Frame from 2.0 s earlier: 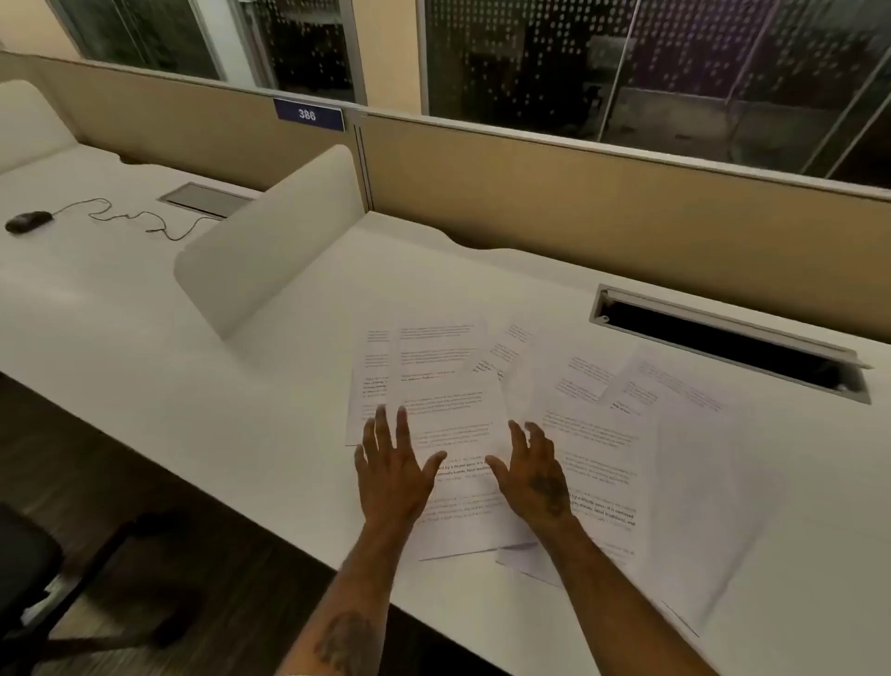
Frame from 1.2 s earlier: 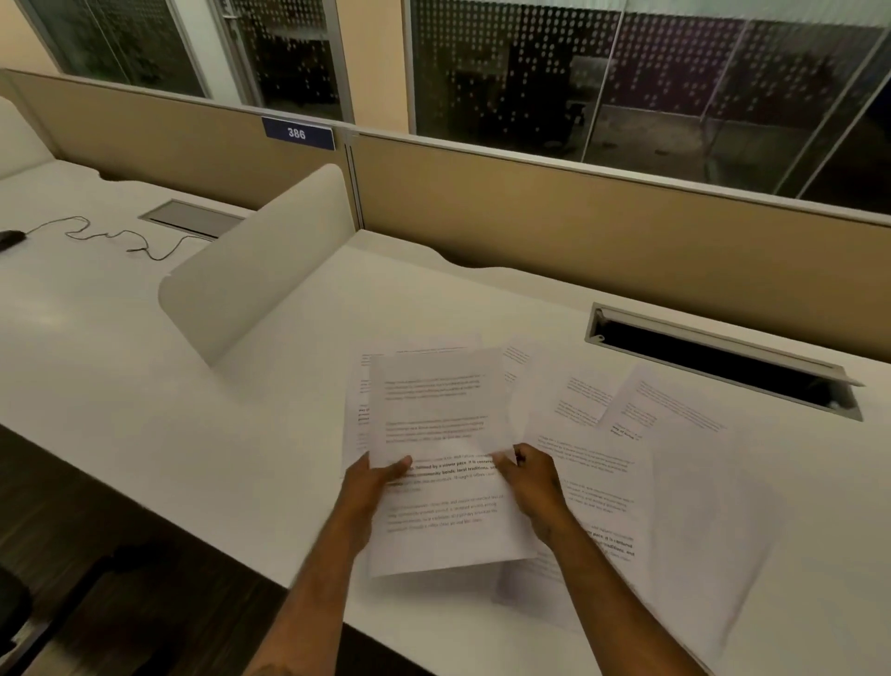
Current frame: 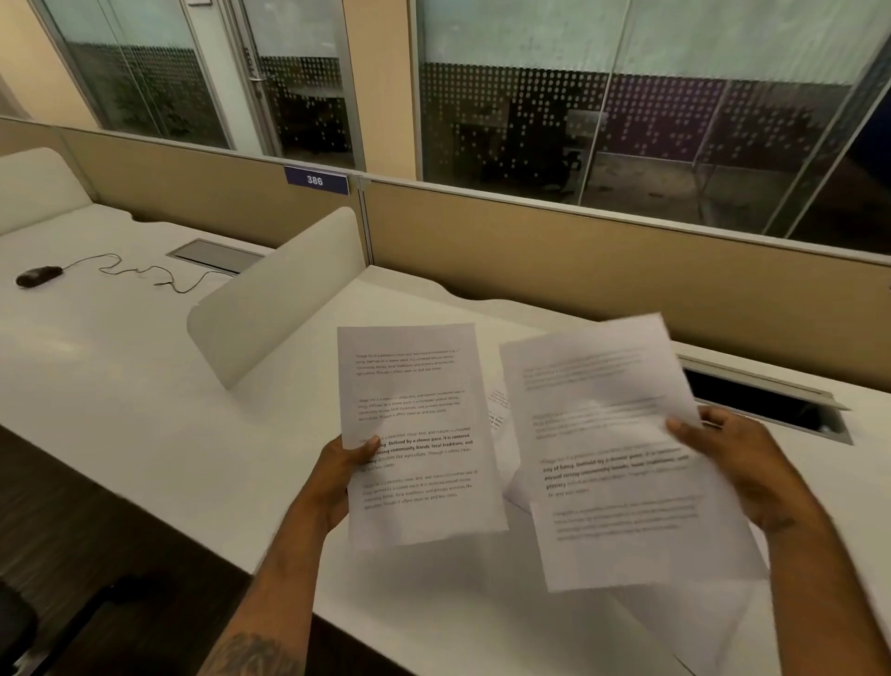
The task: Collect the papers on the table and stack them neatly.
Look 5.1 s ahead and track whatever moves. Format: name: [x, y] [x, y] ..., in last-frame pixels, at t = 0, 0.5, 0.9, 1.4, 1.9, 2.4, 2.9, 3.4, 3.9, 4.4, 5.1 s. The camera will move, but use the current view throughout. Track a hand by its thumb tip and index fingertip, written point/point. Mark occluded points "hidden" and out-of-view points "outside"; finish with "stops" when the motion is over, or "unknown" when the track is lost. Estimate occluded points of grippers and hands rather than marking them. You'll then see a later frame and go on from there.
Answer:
stack of printed papers: [420, 432] [455, 448] [458, 446] [462, 433] [455, 428] [454, 435] [462, 432] [455, 426] [456, 418] [441, 397] [467, 413]
printed paper sheet: [620, 453] [473, 453] hidden hidden hidden hidden hidden hidden hidden hidden hidden
printed paper sheet: [689, 613] [689, 613] [689, 613] [674, 543] [713, 422] [685, 553] [671, 543] [668, 474] [655, 449] [587, 363] hidden
left hand: [382, 443]/[388, 431] [414, 439]/[426, 433] [417, 447]/[420, 435] [420, 435]/[423, 424] [413, 431]/[416, 419] [414, 438]/[417, 427] [422, 435]/[425, 423] [416, 427]/[420, 416] [418, 418]/[421, 411] [417, 400]/[419, 393] [430, 413]/[431, 403]
right hand: [666, 424]/[666, 420] [516, 426]/[519, 436] [521, 420]/[534, 422] [666, 612]/[731, 649] [728, 484]/[724, 473] [630, 537]/[637, 556] [702, 571]/[717, 592] [682, 510]/[711, 530] [676, 472]/[689, 477] [623, 381]/[613, 375] [543, 401]/[562, 384]

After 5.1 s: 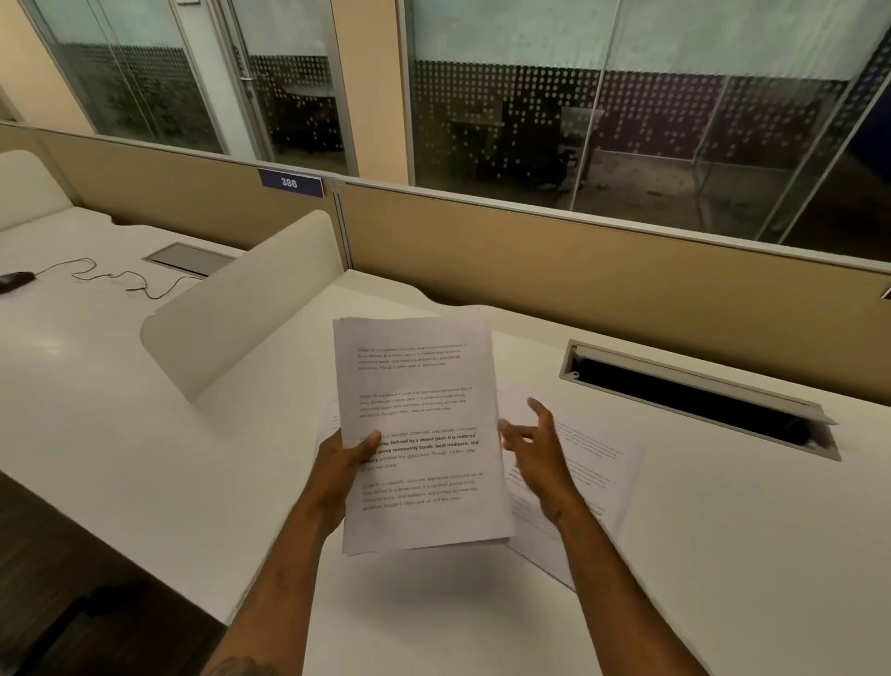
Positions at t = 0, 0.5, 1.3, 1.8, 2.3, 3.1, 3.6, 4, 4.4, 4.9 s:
stack of printed papers: [422, 433] [394, 426] [321, 424] [380, 433] [367, 427] [367, 433] [367, 431] [350, 429] [328, 424] [327, 416]
printed paper sheet: [585, 481] [562, 497] [394, 419] hidden hidden hidden hidden hidden hidden hidden
printed paper sheet: hidden hidden [512, 455] [512, 455] [525, 443] [531, 491] [546, 473] [492, 437] [467, 436] [430, 368]
left hand: [381, 434]/[385, 422] [352, 428]/[358, 419] [324, 416]/[335, 415] [343, 432]/[348, 423] [334, 425]/[337, 422] [332, 432]/[337, 424] [328, 432]/[334, 425] [315, 430]/[319, 424] [289, 423]/[296, 419] [292, 416]/[299, 412]
right hand: [502, 420]/[527, 401] [578, 525]/[611, 532] [439, 432]/[445, 424] [519, 460]/[557, 470] [555, 463]/[575, 472] [518, 465]/[545, 495] [572, 500]/[582, 503] [509, 460]/[541, 475] [497, 465]/[527, 473] [499, 386]/[517, 375]

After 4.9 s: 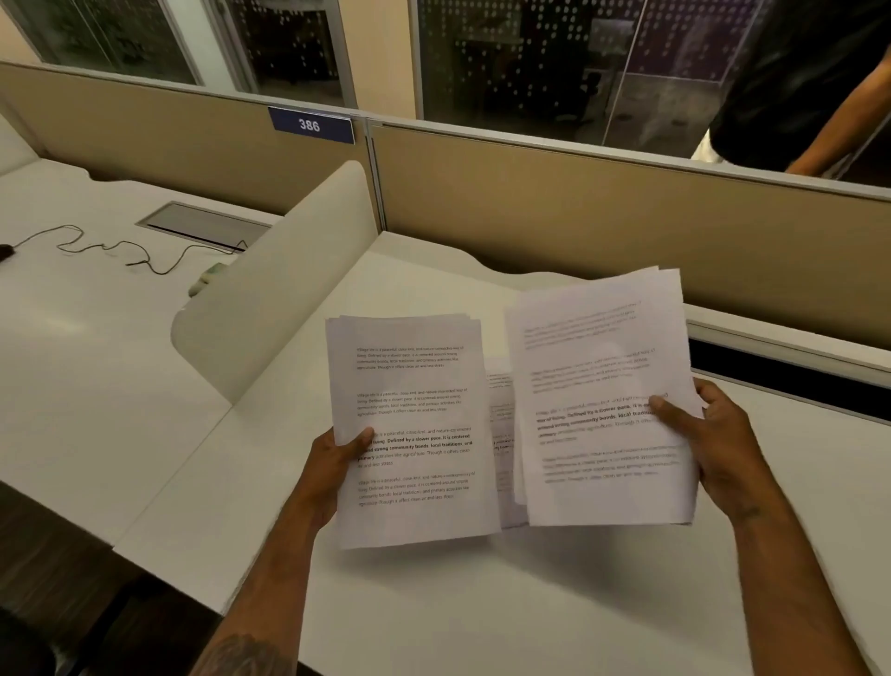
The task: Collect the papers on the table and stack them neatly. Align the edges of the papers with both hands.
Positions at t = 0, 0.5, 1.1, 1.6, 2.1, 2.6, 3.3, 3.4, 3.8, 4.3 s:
stack of printed papers: [414, 429] [442, 437] [368, 450] [306, 456] [300, 462] [324, 443] [524, 468] [550, 470] [643, 425] [686, 513]
printed paper sheet: [501, 439] [501, 439] [501, 441] [483, 428] [455, 443] [518, 364] hidden hidden hidden hidden
left hand: [376, 434]/[376, 424] [358, 415]/[400, 430] [330, 466]/[331, 450] [264, 478]/[265, 459] [260, 482]/[261, 465] [288, 462]/[288, 444] [474, 451]/[478, 446] [510, 479]/[503, 462] [584, 443]/[577, 428] [650, 477]/[618, 429]
right hand: [647, 400]/[661, 381] [492, 427]/[497, 417] [529, 455]/[566, 438] [510, 432]/[527, 429] [481, 464]/[521, 444] [559, 387]/[562, 372] [566, 483]/[597, 442] [601, 489]/[620, 446] [712, 434]/[709, 413] [819, 450]/[740, 449]

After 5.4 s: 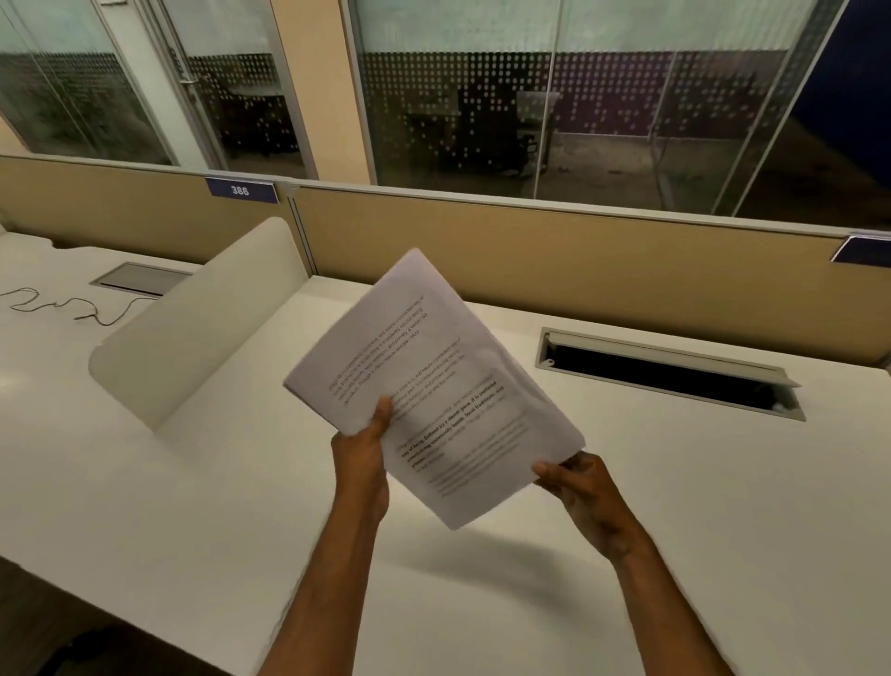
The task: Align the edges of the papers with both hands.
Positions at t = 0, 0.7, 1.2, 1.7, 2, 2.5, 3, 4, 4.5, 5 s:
stack of printed papers: [434, 390] [469, 443] [474, 465] [455, 390] [469, 398] [470, 427] [468, 464] [453, 425] [454, 452] [454, 471]
left hand: [392, 401]/[381, 389] [394, 429]/[395, 426] [406, 473]/[407, 470] [386, 432]/[383, 419] [412, 462]/[413, 448] [426, 426]/[429, 408] [432, 477]/[437, 455] [331, 421]/[335, 405] [381, 457]/[390, 457] [388, 485]/[391, 480]
right hand: [533, 463]/[526, 442] [545, 429]/[539, 408] [537, 470]/[535, 447] [528, 472]/[560, 415] [513, 409]/[515, 385] [512, 417]/[506, 399] [503, 458]/[497, 441] [539, 419]/[530, 404] [526, 456]/[519, 438] [515, 473]/[513, 457]

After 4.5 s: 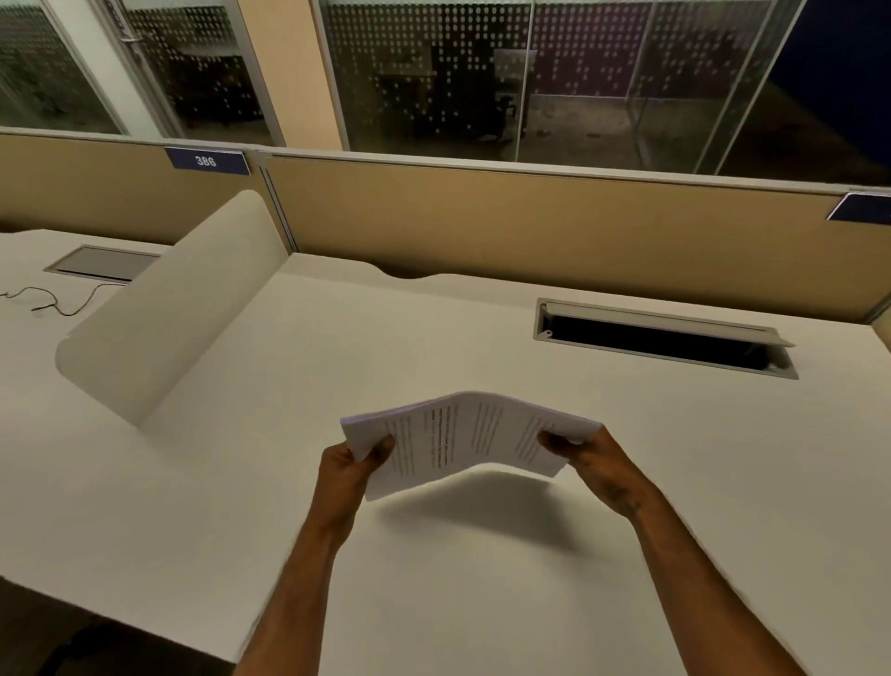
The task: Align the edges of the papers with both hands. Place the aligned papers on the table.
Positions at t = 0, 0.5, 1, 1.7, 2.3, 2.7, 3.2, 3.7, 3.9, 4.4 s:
stack of printed papers: [466, 435] [465, 453] [465, 347] [459, 411] [460, 408] [467, 354] [476, 330] stops
left hand: [392, 445]/[400, 443] [398, 471]/[400, 466] [401, 423]/[396, 395] [405, 426]/[409, 415] [412, 451]/[407, 444] [430, 374]/[419, 373] [446, 337]/[431, 330] [424, 338]/[431, 344] [426, 335]/[431, 335] [424, 345]/[418, 337]
right hand: [540, 434]/[531, 416] [528, 452]/[525, 435] [514, 405]/[517, 370] [506, 404]/[496, 392] [496, 448]/[489, 440] [509, 368]/[511, 372] [514, 339]/[528, 336] [526, 343]/[526, 347] [525, 344]/[523, 349] [514, 351]/[534, 344]

